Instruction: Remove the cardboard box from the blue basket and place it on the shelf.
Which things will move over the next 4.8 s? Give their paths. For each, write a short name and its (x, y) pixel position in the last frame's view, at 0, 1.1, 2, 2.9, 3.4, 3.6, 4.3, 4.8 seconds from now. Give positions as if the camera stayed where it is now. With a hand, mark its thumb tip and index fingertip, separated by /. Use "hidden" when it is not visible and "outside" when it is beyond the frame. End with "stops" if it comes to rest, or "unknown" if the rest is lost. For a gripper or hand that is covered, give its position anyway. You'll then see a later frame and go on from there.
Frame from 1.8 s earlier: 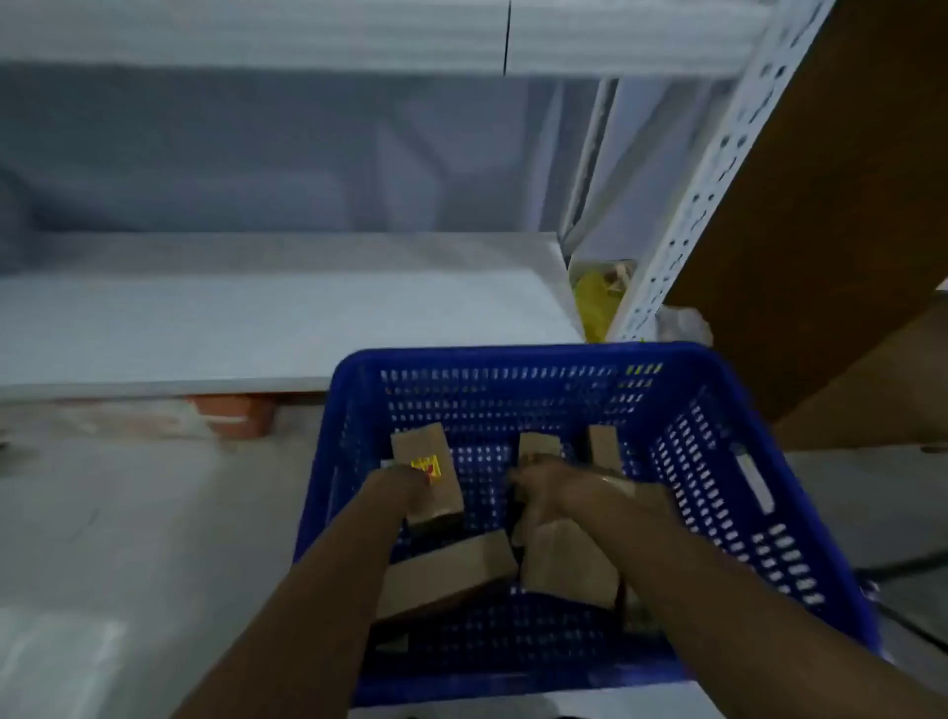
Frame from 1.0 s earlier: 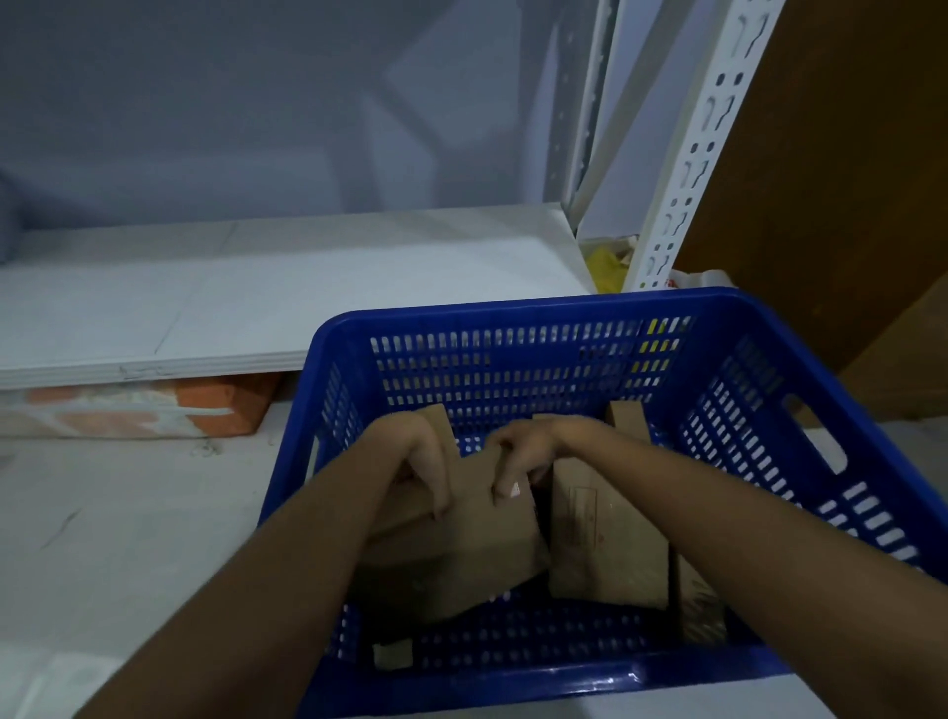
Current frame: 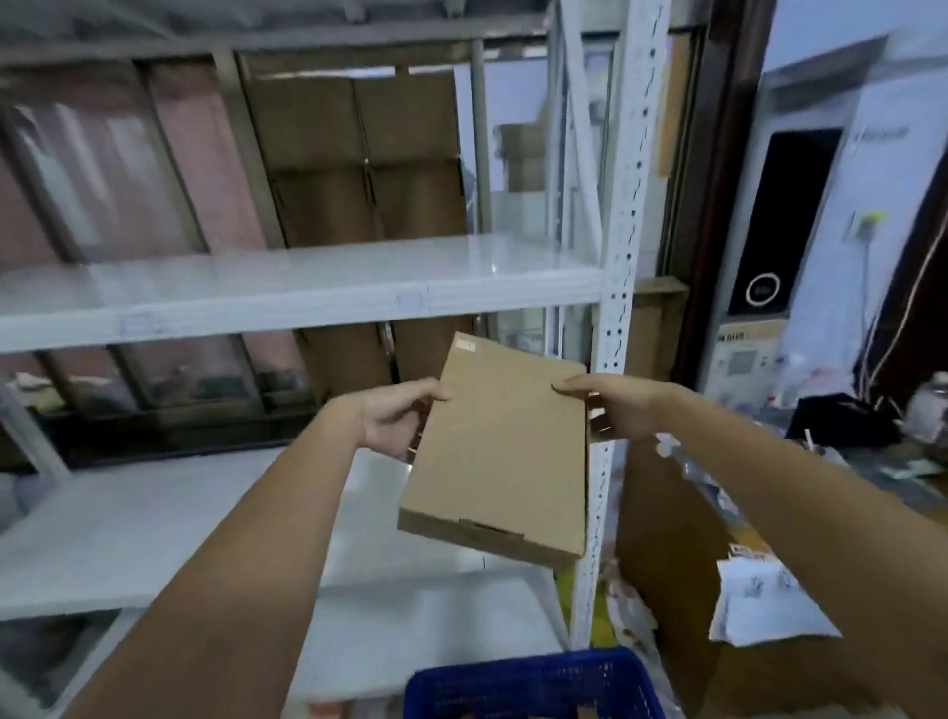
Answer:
flat cardboard box marked 1-3-1002: (501, 449) (334, 285) (395, 208) outside outside outside outside outside
left hand: (454, 402)/(459, 416) (410, 208)/(368, 203) (338, 172)/(335, 210) outside outside outside outside outside
right hand: (551, 394)/(557, 405) (407, 193)/(434, 254) (466, 158)/(454, 211) outside outside outside outside outside

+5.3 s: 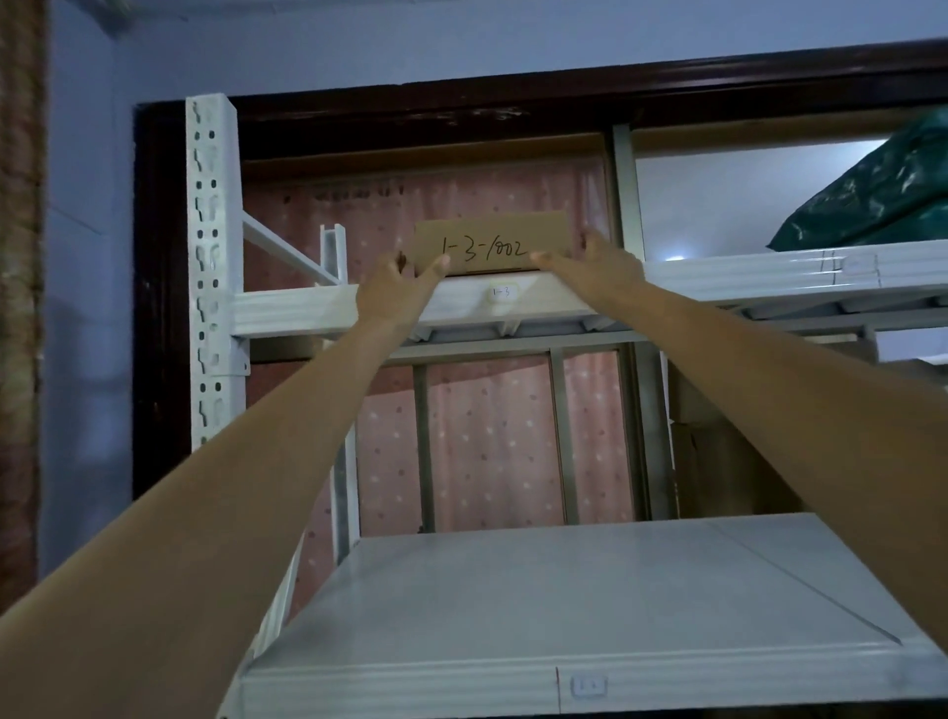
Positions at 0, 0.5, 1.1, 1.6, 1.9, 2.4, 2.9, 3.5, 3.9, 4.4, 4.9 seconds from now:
left hand: (449, 254)/(414, 253) (550, 465)/(510, 420) outside outside outside outside outside outside outside unknown
right hand: (530, 253)/(566, 232) (642, 474)/(680, 397) outside unknown

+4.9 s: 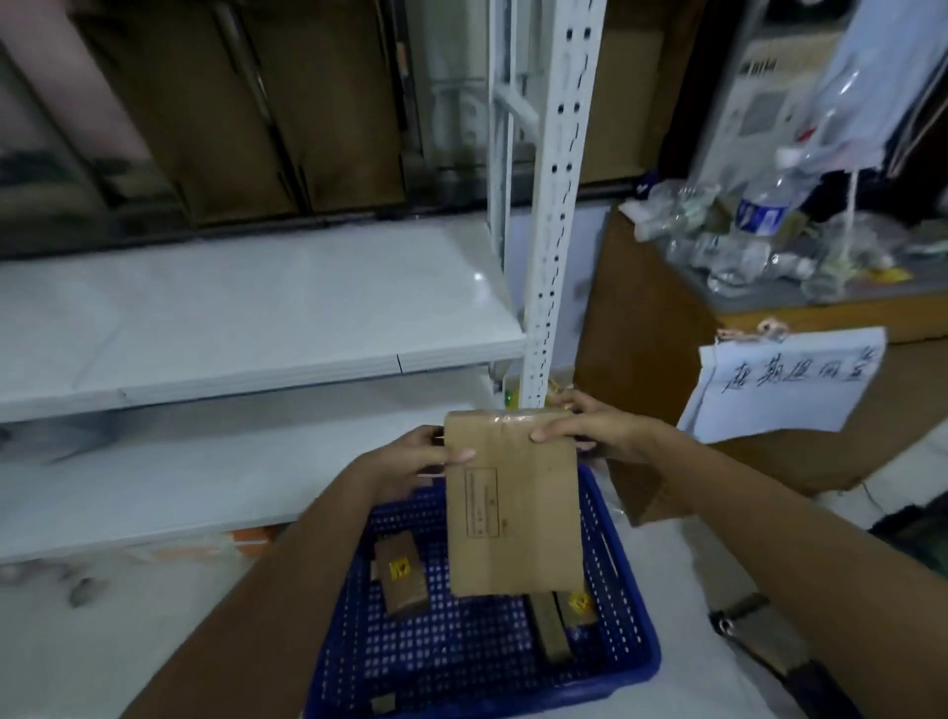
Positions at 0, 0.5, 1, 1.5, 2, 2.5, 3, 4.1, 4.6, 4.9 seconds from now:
SF cardboard box marked 3-4-3014: (512, 504) outside outside outside outside outside outside outside outside outside
left hand: (480, 462)/(475, 445) outside unknown
right hand: (532, 439)/(540, 403) outside unknown

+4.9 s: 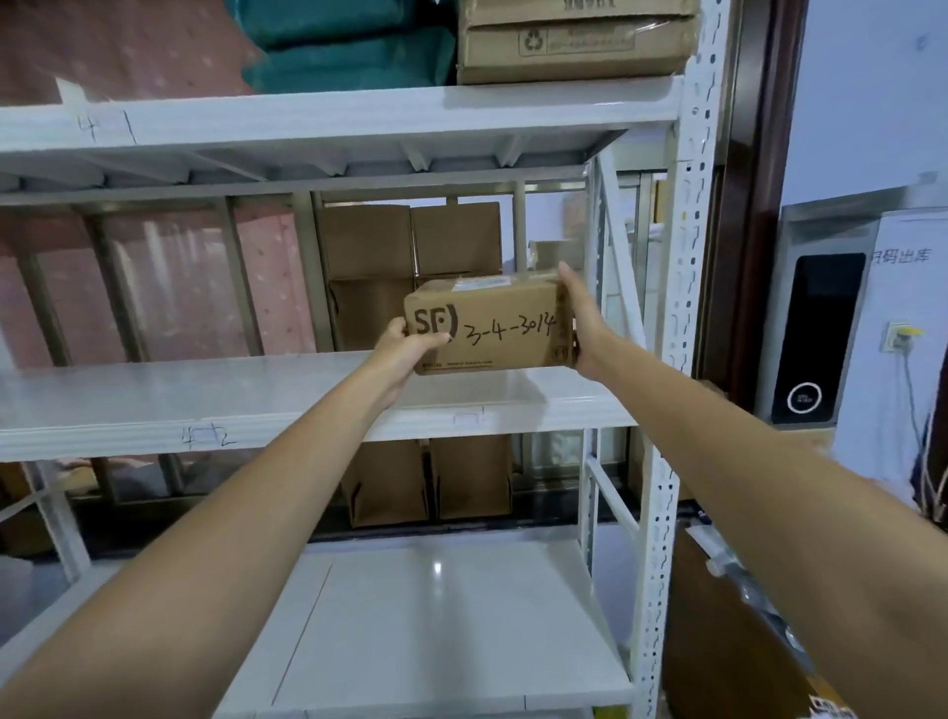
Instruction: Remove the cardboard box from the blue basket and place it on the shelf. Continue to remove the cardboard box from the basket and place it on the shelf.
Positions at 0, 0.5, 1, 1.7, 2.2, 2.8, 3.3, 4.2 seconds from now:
SF cardboard box marked 3-4-3014: (489, 323) (472, 362) stops
small cardboard box with yellow sticker marked 3-3-4418: hidden hidden hidden outside outside outside outside (593, 627)
left hand: (449, 336)/(430, 325) (431, 375)/(424, 363) (408, 401)/(389, 378) outside outside outside outside (574, 609)/(560, 629)
right hand: (556, 266)/(529, 303) (520, 326)/(508, 356) (545, 338)/(548, 355) outside outside outside outside (605, 587)/(604, 615)

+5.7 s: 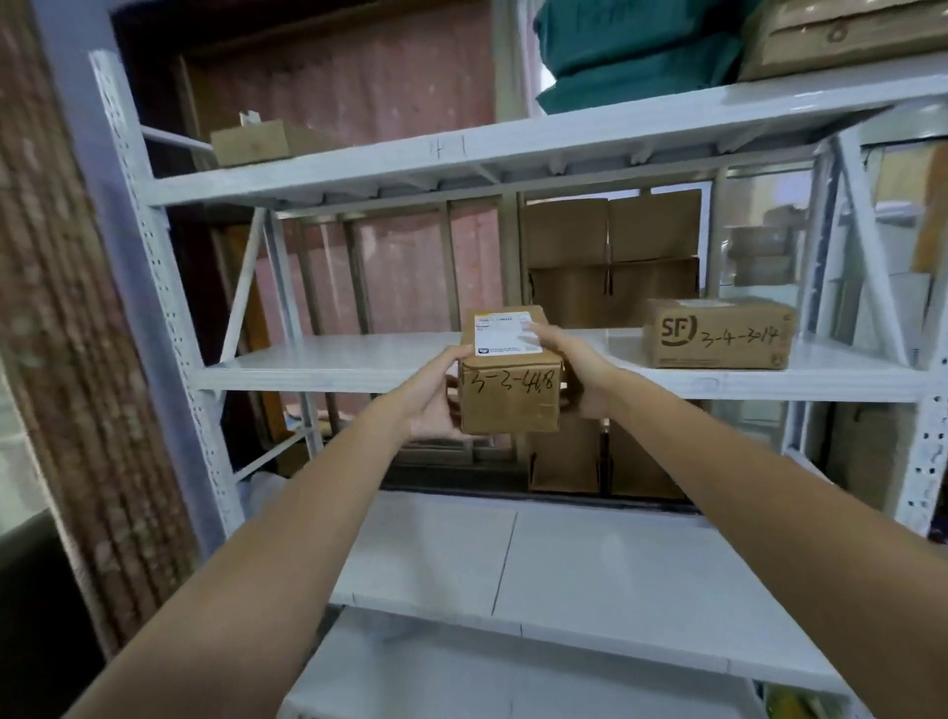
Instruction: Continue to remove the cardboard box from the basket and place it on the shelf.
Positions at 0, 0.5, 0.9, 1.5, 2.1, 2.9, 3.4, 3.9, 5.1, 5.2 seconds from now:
small cardboard box with yellow sticker marked 3-3-4418: (508, 369) (458, 317) (470, 322) (482, 340) stops
left hand: (484, 351)/(490, 381) (455, 336)/(456, 333) (462, 328)/(461, 331) (466, 348)/(471, 349) (451, 379)/(432, 377) (752, 536)/(706, 497) (827, 594)/(786, 559) (854, 638)/(808, 606) outside outside
right hand: (527, 330)/(517, 360) (453, 329)/(463, 316) (470, 323)/(490, 316) (478, 344)/(501, 339) (504, 381)/(535, 363) (868, 600)/(914, 564) (941, 646)/outside (928, 679)/(929, 643) outside outside

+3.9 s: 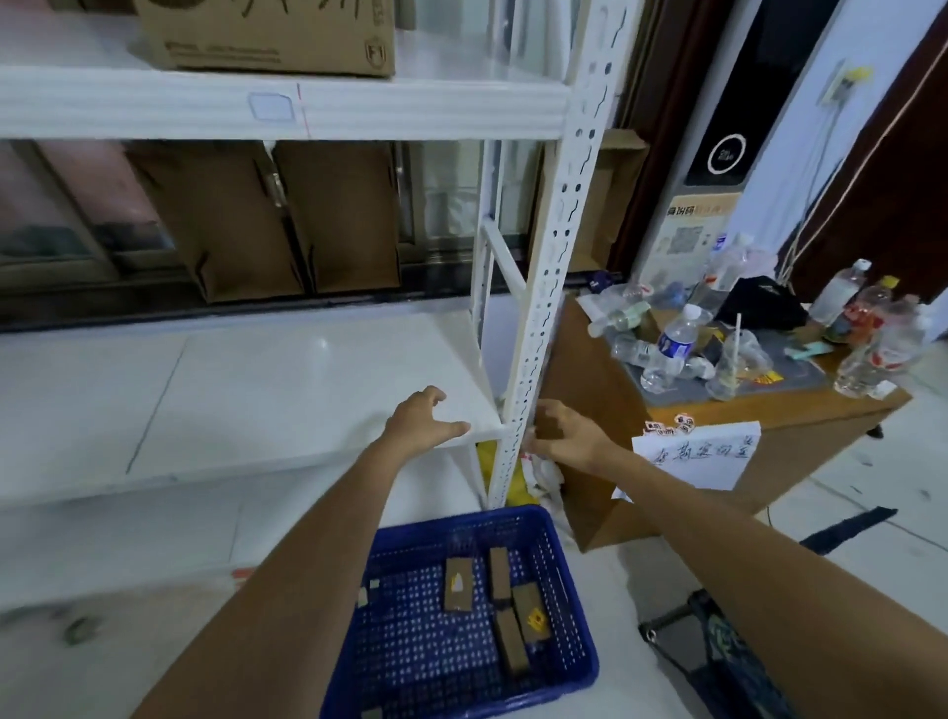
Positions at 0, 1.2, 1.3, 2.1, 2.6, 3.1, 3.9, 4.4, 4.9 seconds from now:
small cardboard box marked 4-2-2009: (499, 575) (498, 570) (498, 569) (489, 550) (500, 408) (513, 219) (337, 159) outside outside
left hand: (468, 424)/(443, 397) (471, 592)/(463, 577) (471, 598)/(463, 585) (463, 534)/(452, 542) (472, 377)/(465, 392) (550, 118)/(492, 133) (219, 9)/(200, 78) outside outside
right hand: (519, 445)/(536, 406) (488, 592)/(502, 568) (491, 594)/(502, 570) (505, 529)/(504, 535) (536, 376)/(533, 394) (558, 162)/(568, 208) (416, 75)/(384, 139) outside outside

